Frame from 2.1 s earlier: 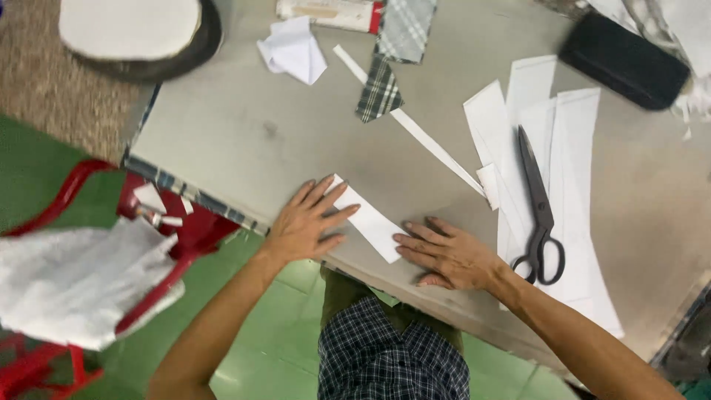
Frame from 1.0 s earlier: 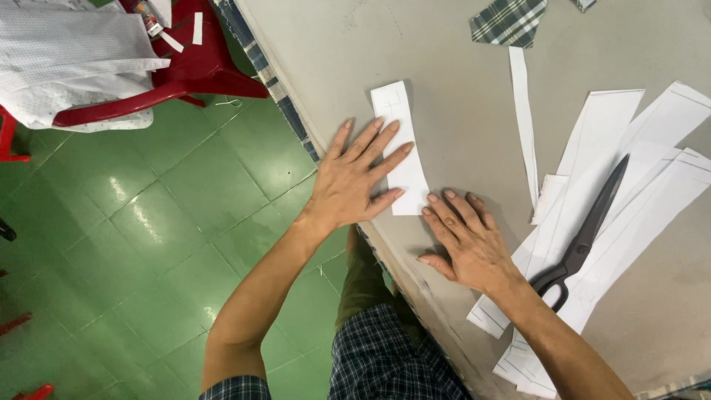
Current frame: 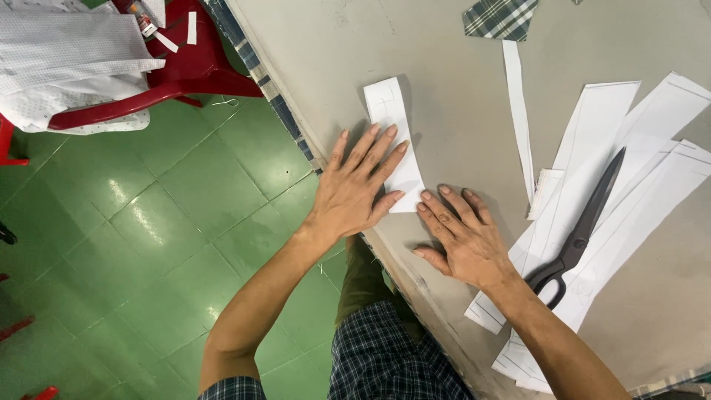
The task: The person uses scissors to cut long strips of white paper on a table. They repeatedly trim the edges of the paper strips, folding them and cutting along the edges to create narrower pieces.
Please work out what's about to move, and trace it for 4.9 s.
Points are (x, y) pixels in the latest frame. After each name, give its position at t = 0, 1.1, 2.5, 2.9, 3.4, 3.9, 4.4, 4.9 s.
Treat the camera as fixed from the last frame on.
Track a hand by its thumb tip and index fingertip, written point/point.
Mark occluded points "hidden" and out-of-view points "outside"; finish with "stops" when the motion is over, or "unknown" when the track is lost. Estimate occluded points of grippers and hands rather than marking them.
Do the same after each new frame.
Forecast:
large black scissors: (577, 242) (577, 242) (577, 242) (573, 248) (553, 295) (477, 314) (458, 281) (456, 274)
right hand: (414, 249)/(415, 204) (415, 249)/(415, 205) (478, 265)/(484, 246) (511, 306)/(559, 285) (538, 357)/(521, 305) (486, 368)/(474, 349) (467, 322)/(447, 319) (451, 318)/(445, 314)

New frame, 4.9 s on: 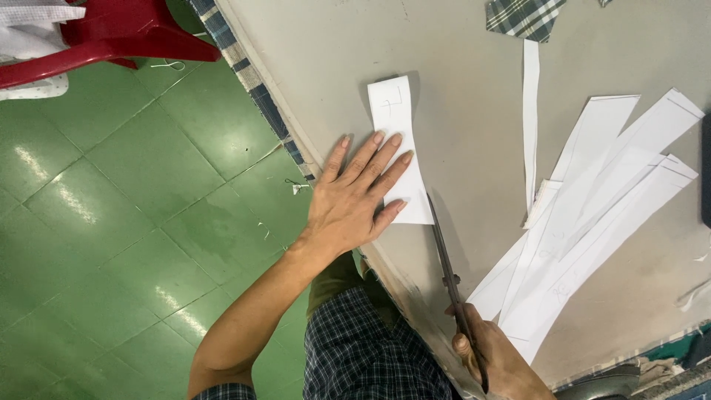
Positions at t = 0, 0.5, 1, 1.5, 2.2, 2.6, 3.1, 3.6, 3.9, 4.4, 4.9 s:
large black scissors: (451, 281) (451, 281) (451, 281) (451, 280) (451, 282) (451, 281) (442, 258) (441, 259) (439, 259) (439, 253) (435, 246)
right hand: (451, 332)/(439, 322) (451, 327)/(443, 325) (451, 328)/(448, 319) (456, 331)/(441, 324) (452, 329)/(450, 324) (452, 329)/(446, 323) (443, 312)/(438, 306) (441, 307)/(437, 308) (437, 308)/(436, 310) (440, 303)/(433, 303) (433, 296)/(431, 293)

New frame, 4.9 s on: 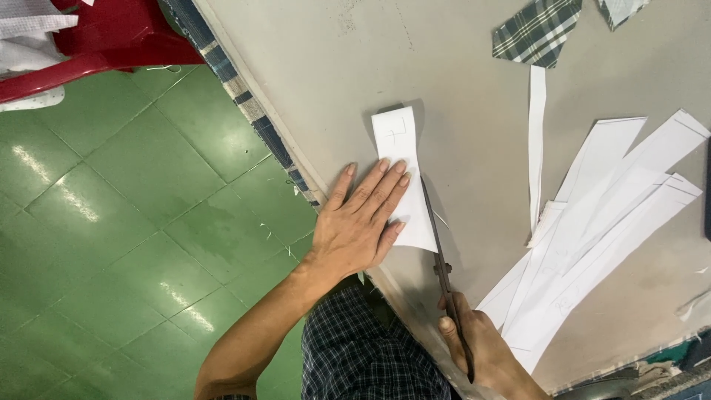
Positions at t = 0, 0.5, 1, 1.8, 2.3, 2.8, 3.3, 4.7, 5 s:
large black scissors: (442, 269) (440, 270) (440, 262) (467, 303) (477, 329) (464, 323) (451, 284) (445, 276) (443, 276)
left hand: (404, 220)/(410, 173) (404, 219)/(410, 173) (403, 219)/(405, 171) (416, 236)/(411, 186) (417, 251)/(421, 196) (413, 233)/(419, 192) (405, 230)/(414, 187) (403, 228)/(406, 181) (403, 227)/(406, 181)
right hand: (440, 317)/(437, 310) (438, 318)/(436, 321) (438, 310)/(431, 306) (468, 357)/(446, 342) (476, 383)/(458, 360) (481, 379)/(454, 361) (460, 342)/(447, 329) (446, 330)/(441, 318) (443, 330)/(437, 322)

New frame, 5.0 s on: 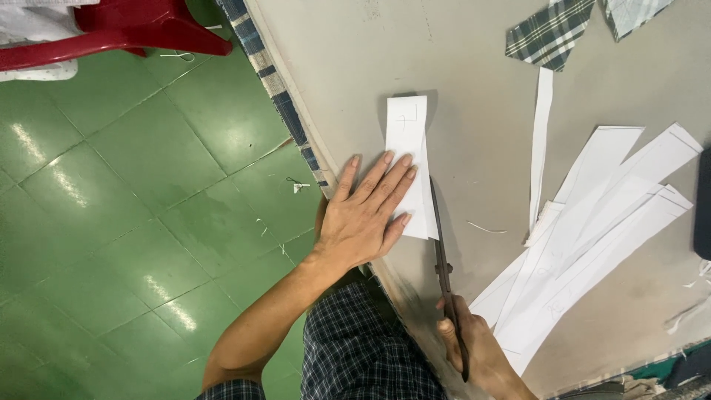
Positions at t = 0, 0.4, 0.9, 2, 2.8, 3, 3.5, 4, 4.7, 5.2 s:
large black scissors: (443, 269) (492, 296) (485, 385) (403, 299) (383, 274) (376, 273) (331, 303) (356, 274) (359, 261) (357, 261)
folded white paper strip: (410, 168) (401, 164) (567, 18) stops
long white paper strip: (559, 241) (559, 241) (532, 241) (421, 59) (417, 149) (394, 133) (398, 132) (378, 122) stops
left hand: (410, 213)/(417, 167) (413, 143)/(379, 96) (580, 237)/(609, 239) (450, 91)/(441, 43) (418, 203)/(462, 151) (360, 126)/(400, 68) (388, 181)/(442, 139) (443, 235)/(484, 231) (450, 230)/(489, 230) (449, 229)/(490, 229)
right hand: (442, 320)/(434, 315) (471, 341)/(458, 325) outside/(437, 381) (386, 345)/(380, 344) (345, 297)/(334, 292) (339, 297)/(330, 291) (293, 333)/(289, 316) (320, 298)/(309, 278) (326, 277)/(318, 262) (321, 277)/(316, 264)

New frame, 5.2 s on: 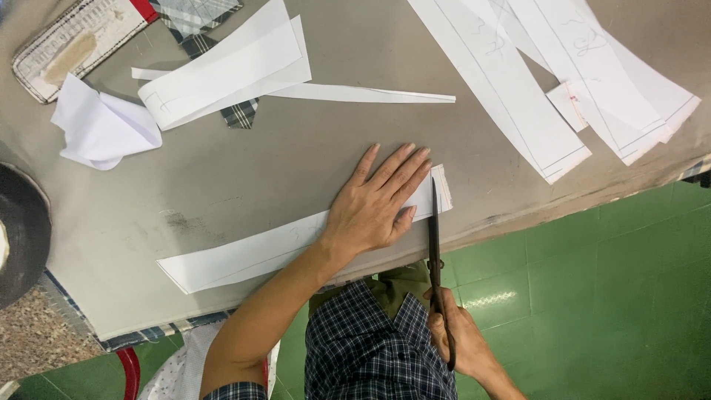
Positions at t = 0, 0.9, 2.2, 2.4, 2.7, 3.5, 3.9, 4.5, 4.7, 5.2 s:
large black scissors: (435, 264) (436, 267) (510, 271) (521, 263) (510, 263) (445, 306) (420, 284) (414, 273) stops
long white paper strip: (308, 241) (307, 240) (295, 244) (335, 259) (317, 223) (241, 234) stops
left hand: (416, 207)/(430, 161) (417, 207)/(430, 161) (367, 240)/(335, 195) (368, 227)/(350, 229) (259, 231)/(282, 236) (380, 250)/(369, 207) (372, 245)/(363, 199) stops
right hand: (431, 313)/(423, 303) (431, 313)/(425, 310) (487, 319)/(477, 294) (498, 320)/(485, 291) (489, 319)/(479, 289) (451, 355)/(447, 341) (422, 333)/(415, 323) (412, 321)/(406, 309) stops

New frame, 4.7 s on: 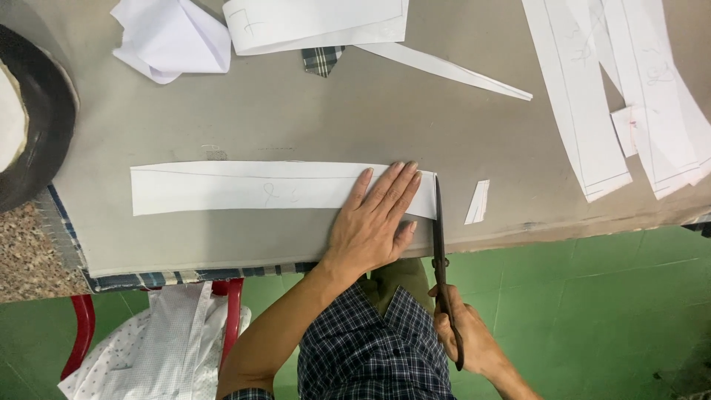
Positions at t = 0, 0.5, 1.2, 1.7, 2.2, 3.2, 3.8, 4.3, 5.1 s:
large black scissors: (440, 263) (441, 264) (440, 265) (451, 263) (543, 223) (551, 227) (532, 226) (533, 227) (492, 220)
long white paper strip: (284, 186) (286, 185) (285, 186) (285, 187) (285, 198) (337, 207) (340, 207) (342, 208) (333, 200)
left hand: (417, 223)/(420, 174) (416, 222)/(420, 174) (415, 223)/(419, 174) (416, 226)/(419, 176) (416, 223)/(406, 184) (438, 241)/(392, 226) (436, 242)/(391, 226) stops
right hand: (433, 312)/(426, 298) (435, 309)/(426, 298) (434, 313)/(427, 306) (455, 309)/(439, 299) (551, 279)/(529, 260) (603, 253)/(593, 255) (583, 271)/(560, 244) (578, 271)/(570, 254) (529, 263)/(530, 249)

